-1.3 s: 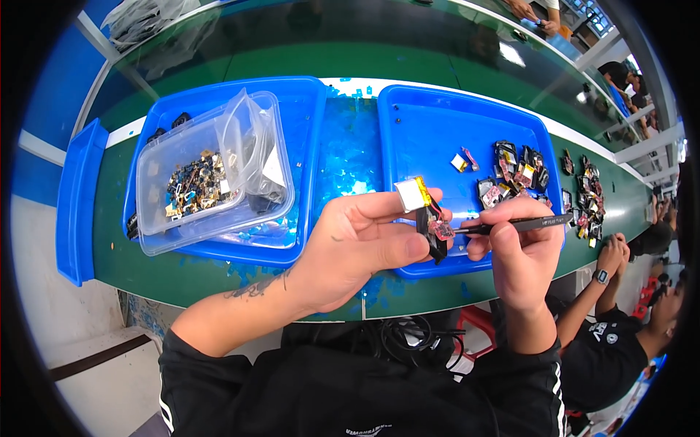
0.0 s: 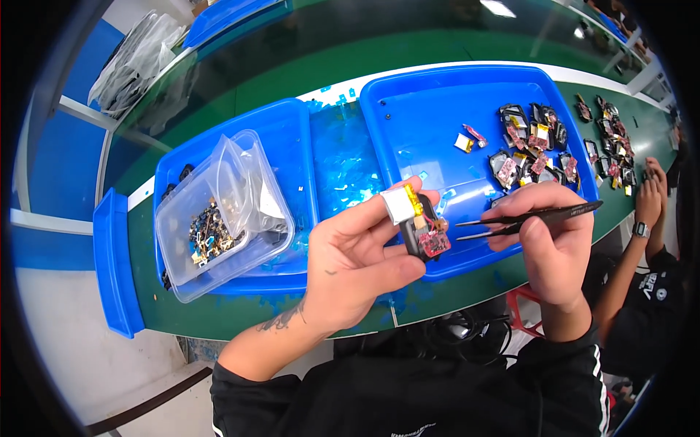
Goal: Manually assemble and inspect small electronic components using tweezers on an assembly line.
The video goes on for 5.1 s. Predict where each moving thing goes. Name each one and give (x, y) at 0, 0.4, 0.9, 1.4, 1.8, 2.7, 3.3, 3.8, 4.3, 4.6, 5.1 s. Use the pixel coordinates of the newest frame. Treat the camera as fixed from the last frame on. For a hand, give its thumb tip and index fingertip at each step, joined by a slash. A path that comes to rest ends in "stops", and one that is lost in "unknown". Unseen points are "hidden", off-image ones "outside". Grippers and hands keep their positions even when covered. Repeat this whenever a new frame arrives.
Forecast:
black tweezers: (529, 220) (507, 225) (508, 221) (507, 226) (510, 227) (517, 235) (496, 241) (481, 227) (478, 211) (476, 199) (446, 17)
black casing with battery and red circuit board: (419, 226) (416, 220) (419, 224) (414, 215) (411, 216) (411, 227) (407, 220) (397, 216) (401, 217) (388, 215) (412, 31)
left hand: (422, 277)/(415, 183) (425, 257)/(398, 172) (435, 262)/(399, 172) (426, 251)/(394, 173) (423, 250)/(387, 172) (418, 276)/(399, 174) (407, 257)/(388, 169) (399, 238)/(379, 170) (409, 230)/(392, 167) (412, 225)/(391, 160) (454, 285)/(481, 279)
right hand: (521, 224)/(505, 204) (506, 215)/(489, 207) (494, 212)/(481, 206) (479, 216)/(475, 208) (479, 214)/(476, 206) (444, 251)/(455, 238) (434, 239)/(448, 245) (420, 237)/(433, 225) (424, 225)/(432, 213) (426, 215)/(432, 207) (424, 42)/(441, 40)

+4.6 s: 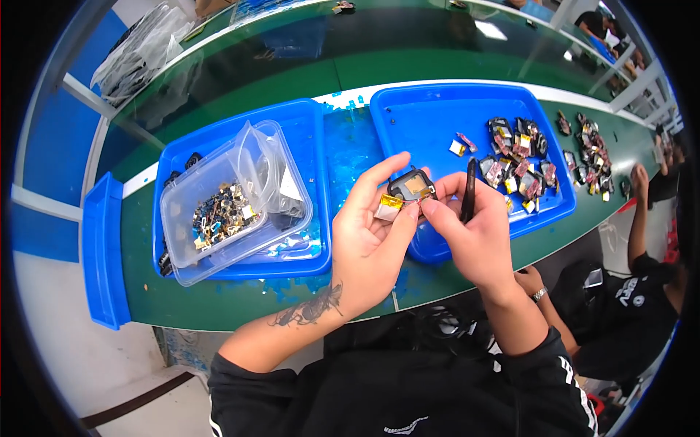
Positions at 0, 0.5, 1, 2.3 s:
black tweezers: (469, 191) (445, 40) (468, 38) (515, 130)
black casing with battery and red circuit board: (407, 191) (417, 51) (440, 53) (440, 53)
small silver battery wired to red circuit board: (462, 145) (462, 145) (462, 145) (482, 175)
left hand: (417, 210)/(400, 155) (452, 266)/(479, 251) (444, 289)/(465, 277) (430, 232)/(427, 179)
right hand: (427, 204)/(431, 199) (423, 60)/(438, 60) (460, 46)/(470, 64) (503, 146)/(485, 152)

